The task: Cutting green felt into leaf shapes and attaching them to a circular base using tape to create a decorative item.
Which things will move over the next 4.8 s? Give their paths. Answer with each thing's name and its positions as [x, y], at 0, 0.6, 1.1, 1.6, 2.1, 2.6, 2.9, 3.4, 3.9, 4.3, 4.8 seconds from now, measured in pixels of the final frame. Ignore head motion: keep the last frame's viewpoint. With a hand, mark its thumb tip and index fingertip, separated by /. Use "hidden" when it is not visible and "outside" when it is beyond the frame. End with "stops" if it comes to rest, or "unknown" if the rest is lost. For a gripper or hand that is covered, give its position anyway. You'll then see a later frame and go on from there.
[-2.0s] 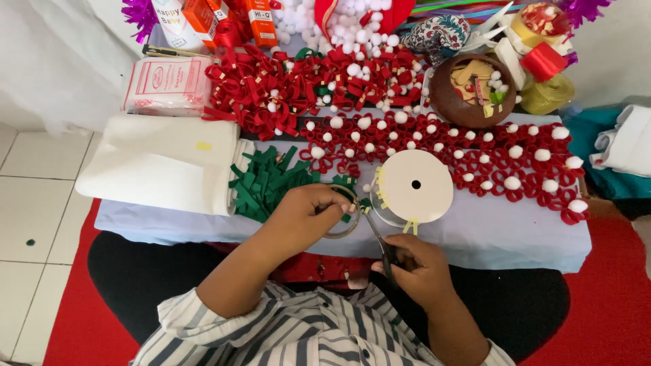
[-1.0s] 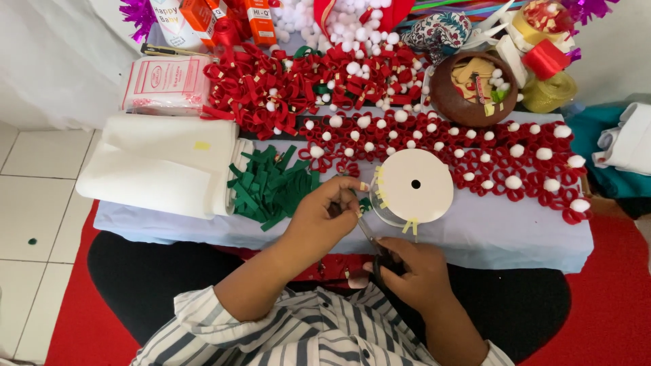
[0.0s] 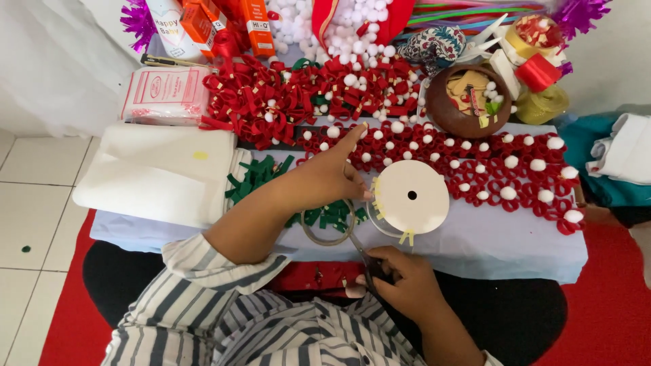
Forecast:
black-handled scissors: [367, 262] [365, 260] [366, 259] [363, 262] [363, 262] [364, 263] [363, 263] [362, 264] [362, 265] [363, 265] [431, 289]
small yellow tape strip: hidden hidden hidden hidden hidden [374, 209] [369, 209] [369, 214] [366, 223] [364, 211] [364, 258]
left hand: [363, 199]/[365, 127] [367, 195]/[368, 125] [370, 194]/[365, 127] [361, 215]/[368, 209] [364, 212]/[367, 212] [365, 219]/[369, 214] [364, 218]/[365, 214] [364, 218]/[359, 215] [366, 222]/[356, 215] [355, 220]/[361, 209] [352, 261]/[359, 257]
right hand: [364, 282]/[370, 256] [364, 283]/[369, 257] [362, 282]/[369, 257] [363, 284]/[364, 258] [361, 284]/[364, 257] [361, 285]/[363, 258] [360, 284]/[363, 260] [360, 285]/[362, 261] [360, 285]/[361, 261] [359, 285]/[362, 259] [394, 281]/[428, 265]

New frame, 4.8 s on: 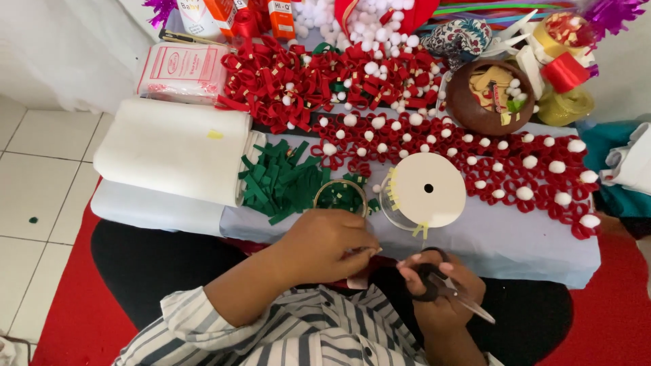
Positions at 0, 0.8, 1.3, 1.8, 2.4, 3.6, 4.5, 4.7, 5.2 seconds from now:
black-handled scissors: [444, 286] [421, 271] [432, 267] [433, 266] [439, 263] [437, 263] [436, 259] [436, 260] [441, 266]
small yellow tape strip: [378, 250] [386, 260] [394, 256] [395, 256] [388, 229] [391, 192] stops
left hand: [367, 252]/[373, 249] [375, 263]/[374, 257] [386, 257]/[387, 247] [385, 256]/[387, 251] [376, 233]/[382, 225] [386, 203]/[376, 207] [387, 202]/[378, 205] stops
right hand: [405, 275]/[443, 261] [392, 266]/[419, 254] [404, 257]/[438, 253] [404, 255]/[437, 249] [408, 255]/[446, 241] [411, 262]/[445, 239] [408, 260]/[440, 234] [408, 260]/[440, 234] [414, 262]/[451, 243]

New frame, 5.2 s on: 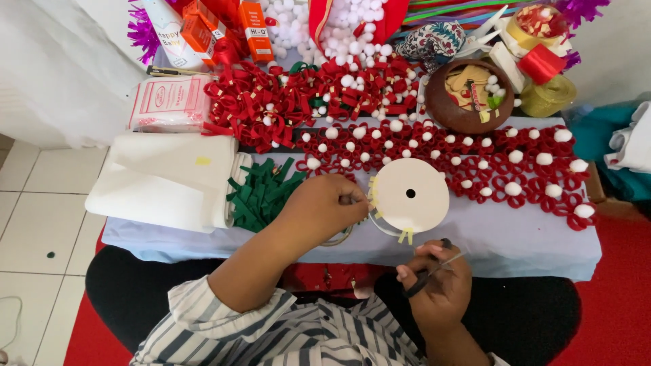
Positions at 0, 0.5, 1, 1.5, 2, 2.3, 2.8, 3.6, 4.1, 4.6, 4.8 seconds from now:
black-handled scissors: [428, 271] [423, 263] [399, 254] [415, 224] [388, 190] [383, 188] [378, 186] [377, 183] [438, 175] [494, 178] [497, 173]
white ribbon spool: [410, 197] [410, 197] [410, 197] [410, 197] [403, 205] [399, 204] [397, 202] [404, 200] [411, 201] stops
small yellow tape strip: [369, 203] [376, 259] [368, 258] [360, 262] hidden hidden hidden hidden [345, 233] [354, 202] [370, 188]
left hand: [362, 210]/[356, 212] [368, 257]/[363, 253] [356, 255]/[348, 255] [357, 252]/[349, 254] [356, 248]/[348, 248] [355, 243]/[349, 243] [346, 236]/[339, 236] [334, 244]/[329, 243] [337, 240]/[341, 234] [345, 206]/[346, 208] [363, 189]/[366, 191]
right hand: [403, 269]/[436, 247] [401, 270]/[423, 240] [382, 267]/[398, 234] [400, 237]/[408, 210] [390, 211]/[383, 176] [381, 207]/[384, 178] [376, 203]/[386, 174] [384, 203]/[388, 176] [414, 191]/[439, 155] [467, 181]/[513, 168] [469, 176]/[501, 157]

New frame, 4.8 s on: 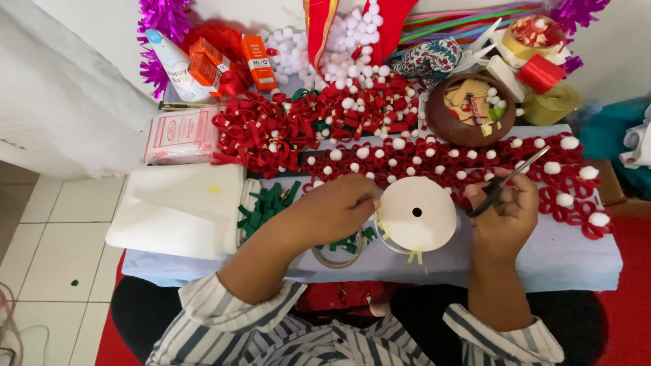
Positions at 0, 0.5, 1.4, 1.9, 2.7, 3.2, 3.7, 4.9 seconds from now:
black-handled scissors: [498, 187] [490, 188] [484, 186] [484, 187] [482, 184] [487, 191] [455, 206] [414, 287]
yellow tape strip: [415, 256] [415, 256] [415, 256] [415, 256] [416, 251] [414, 249] [417, 250] [370, 248]
left hand: [370, 204]/[373, 206] [386, 187]/[381, 192] [388, 190]/[384, 193] [390, 188]/[382, 179] [418, 263]/[422, 266] [417, 260]/[421, 260] [418, 258]/[421, 257] [361, 264]/[364, 259]
right hand: [472, 190]/[501, 172] [467, 188]/[491, 176] [460, 186]/[483, 171] [458, 188]/[480, 173] [463, 187]/[482, 170] [451, 194]/[498, 162] [419, 214]/[457, 168] [411, 327]/[402, 276]

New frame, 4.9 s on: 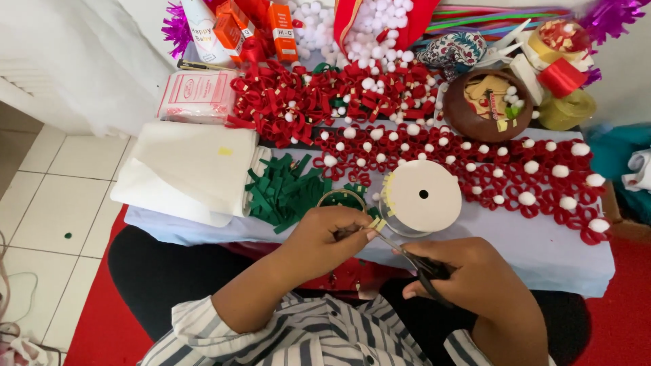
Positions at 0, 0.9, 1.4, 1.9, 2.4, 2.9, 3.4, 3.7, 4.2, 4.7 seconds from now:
black-handled scissors: [417, 264] [416, 263] [423, 265] [426, 283] [416, 283] [414, 282] [420, 273] [434, 267] [423, 262] [422, 262]
yellow tape strip: [376, 225] [374, 227] [376, 229] [386, 236] [380, 238] [377, 240] [384, 235] [402, 202] [392, 202] [404, 206]
left hand: [367, 236]/[371, 232] [368, 239]/[370, 235] [370, 240]/[371, 242] [372, 241]/[382, 239] [371, 245]/[374, 247] [366, 248]/[370, 245] [374, 239]/[377, 235] [392, 207]/[398, 200] [383, 220]/[390, 202] [390, 229]/[407, 202]
right hand: [411, 302]/[407, 253] [409, 290]/[409, 251] [411, 290]/[415, 255] [406, 307]/[413, 277] [403, 308]/[406, 281] [399, 307]/[402, 278] [405, 298]/[415, 271] [413, 287]/[432, 264] [408, 272]/[431, 257] [407, 271]/[428, 256]

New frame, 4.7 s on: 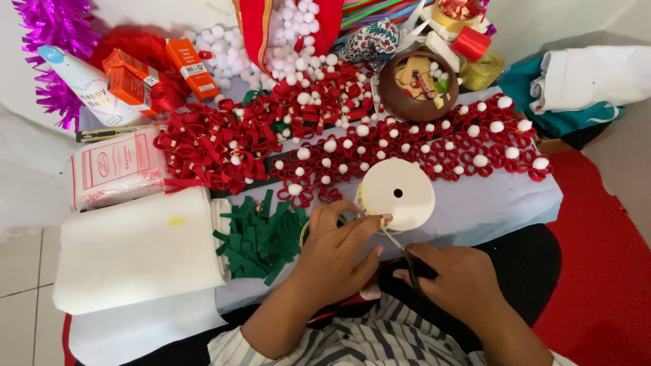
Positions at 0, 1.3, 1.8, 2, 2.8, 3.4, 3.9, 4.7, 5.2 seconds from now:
black-handled scissors: [410, 260] [416, 264] [425, 268] [425, 275] [420, 280] [420, 277] [419, 274] [423, 272] [420, 267]
yellow tape strip: [384, 222] [395, 225] [366, 224] [373, 231] [376, 248] [376, 250] [374, 249] [375, 250] [390, 273]
left hand: [377, 247]/[386, 217] [381, 246]/[398, 219] [360, 245]/[370, 230] [364, 252]/[375, 243] [365, 260]/[381, 252] [362, 254]/[379, 253] [361, 254]/[378, 252] [361, 255]/[376, 250] [380, 274]/[392, 269]
right hand: [400, 274]/[413, 252] [404, 287]/[408, 259] [410, 296]/[410, 265] [407, 302]/[410, 270] [409, 316]/[411, 283] [409, 302]/[409, 271] [410, 300]/[415, 270] [413, 293]/[416, 264] [395, 272]/[401, 253]

